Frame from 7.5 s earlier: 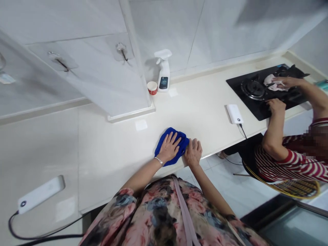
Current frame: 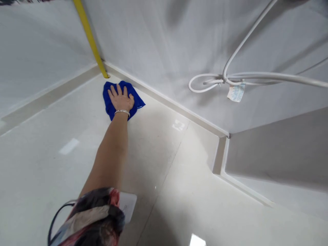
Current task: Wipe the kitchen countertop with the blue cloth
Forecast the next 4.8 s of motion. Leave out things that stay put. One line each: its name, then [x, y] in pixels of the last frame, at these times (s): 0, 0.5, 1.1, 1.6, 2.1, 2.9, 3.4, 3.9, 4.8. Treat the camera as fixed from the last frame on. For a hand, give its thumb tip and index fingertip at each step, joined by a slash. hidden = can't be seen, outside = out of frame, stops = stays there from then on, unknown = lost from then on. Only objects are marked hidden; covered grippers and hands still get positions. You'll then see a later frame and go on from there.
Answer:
blue cloth: [122, 100] [149, 113] [201, 144] [197, 161] [185, 179] [168, 218] [169, 229] [186, 217] outside
left hand: [131, 94]/[124, 87] [159, 109]/[154, 100] [211, 148]/[213, 139] [210, 165]/[212, 155] [194, 179]/[196, 166] [180, 218]/[180, 196] [180, 227]/[180, 203] [200, 216]/[199, 195] outside

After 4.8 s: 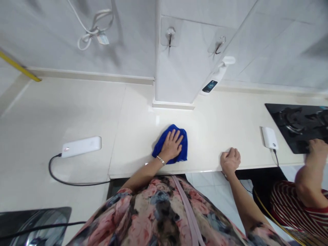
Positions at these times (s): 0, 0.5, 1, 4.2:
blue cloth: [172, 144] [168, 154] [137, 146] [143, 103]
left hand: [181, 145]/[182, 136] [174, 153]/[177, 146] [141, 141]/[141, 133] [151, 98]/[152, 95]
right hand: [227, 153]/[232, 147] [227, 154]/[232, 148] [227, 154]/[232, 149] [218, 153]/[235, 143]

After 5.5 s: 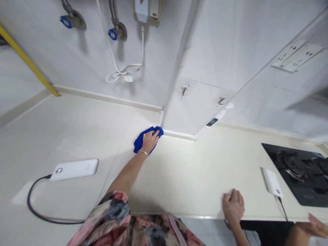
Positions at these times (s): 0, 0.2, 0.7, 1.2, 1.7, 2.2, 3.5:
blue cloth: [148, 139] [149, 139] [150, 140] [156, 143] [160, 143] [160, 141] [179, 150]
left hand: [158, 136]/[159, 131] [158, 137]/[159, 132] [160, 137]/[160, 132] [169, 144]/[171, 139] [174, 141]/[174, 135] [170, 137]/[172, 132] [193, 156]/[199, 147]

